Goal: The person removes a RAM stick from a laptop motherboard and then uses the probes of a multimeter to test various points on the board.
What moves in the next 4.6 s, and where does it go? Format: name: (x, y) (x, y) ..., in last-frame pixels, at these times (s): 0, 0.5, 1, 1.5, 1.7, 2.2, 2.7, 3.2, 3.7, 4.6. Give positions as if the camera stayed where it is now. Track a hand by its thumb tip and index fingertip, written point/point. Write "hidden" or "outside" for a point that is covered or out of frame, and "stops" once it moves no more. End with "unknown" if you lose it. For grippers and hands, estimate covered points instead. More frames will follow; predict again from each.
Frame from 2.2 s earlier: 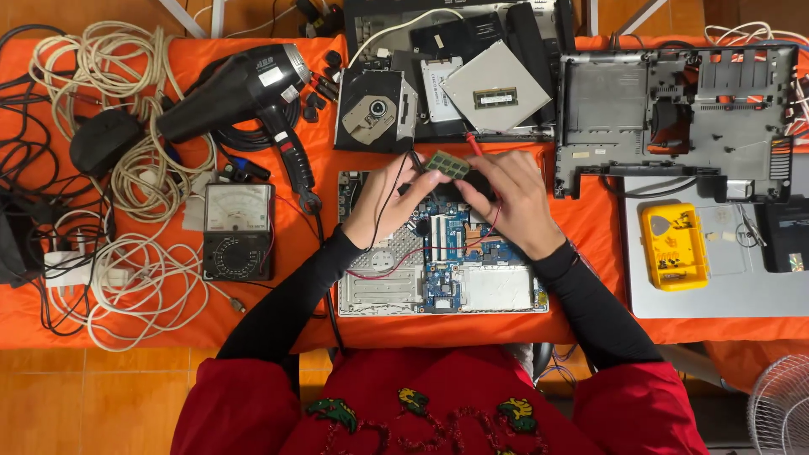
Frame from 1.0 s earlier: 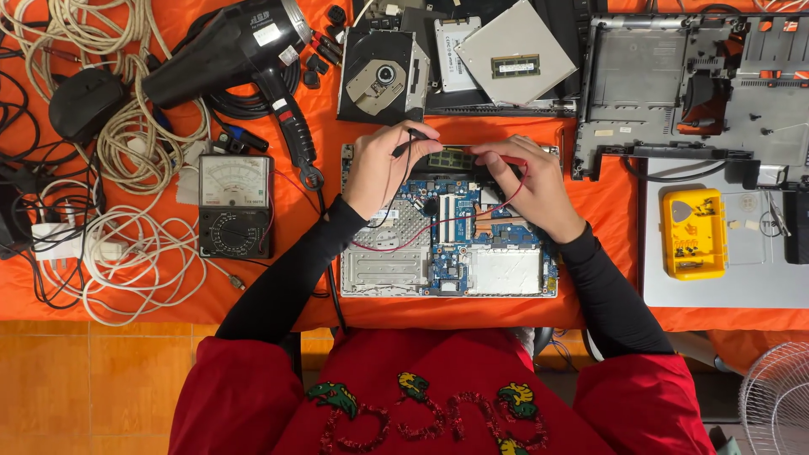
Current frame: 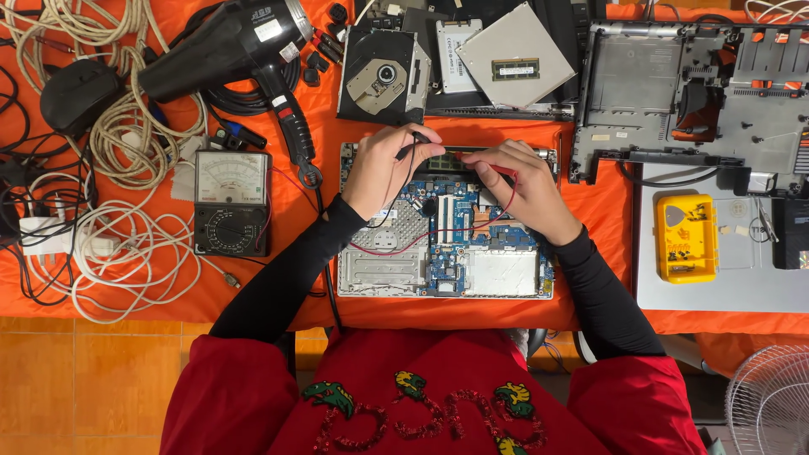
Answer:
right hand: (477, 171)/(469, 158) (477, 169)/(469, 162) (482, 173)/(474, 165) (480, 177)/(473, 170) (478, 177)/(472, 169) (474, 180)/(469, 171) (479, 174)/(475, 168) (482, 173)/(478, 170) (483, 174)/(480, 172) (488, 167)/(485, 164)

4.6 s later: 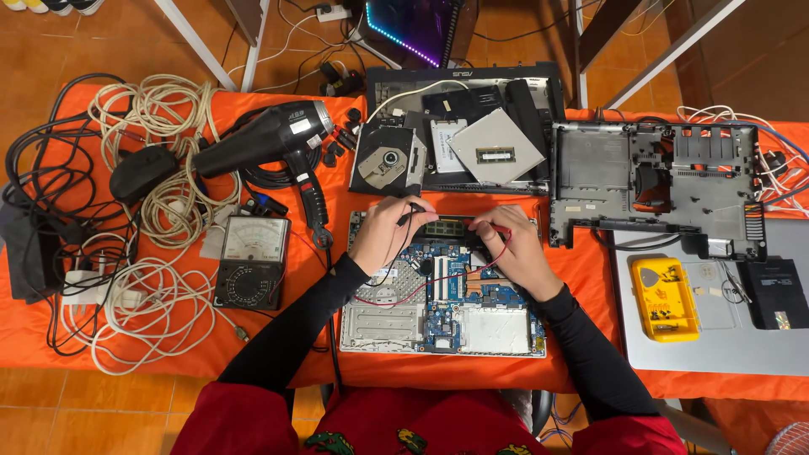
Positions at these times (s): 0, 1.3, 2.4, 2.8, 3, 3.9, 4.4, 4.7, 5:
red multimeter probe: (493, 226) (496, 226) (498, 230) (498, 230) (497, 232) (481, 237) (482, 242) stops
right hand: (477, 226)/(476, 227) (478, 223)/(478, 225) (481, 228)/(480, 232) (481, 228)/(481, 233) (480, 230)/(480, 234) (469, 239)/(462, 238) (469, 243)/(461, 240) stops

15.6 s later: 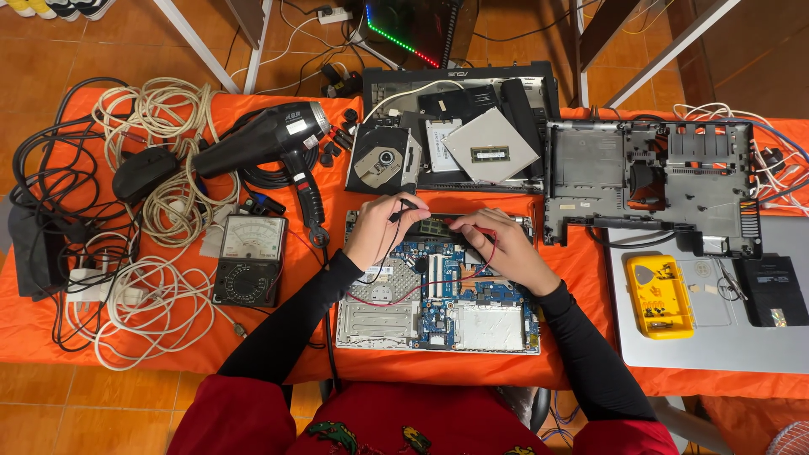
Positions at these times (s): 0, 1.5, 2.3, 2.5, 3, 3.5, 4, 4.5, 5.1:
right hand: (463, 232)/(455, 226) (462, 235)/(454, 231) (461, 238)/(454, 234) (463, 237)/(454, 234) (464, 236)/(456, 233) (465, 236)/(458, 233) (466, 236)/(459, 235) (467, 234)/(463, 235) (470, 236)/(467, 240)

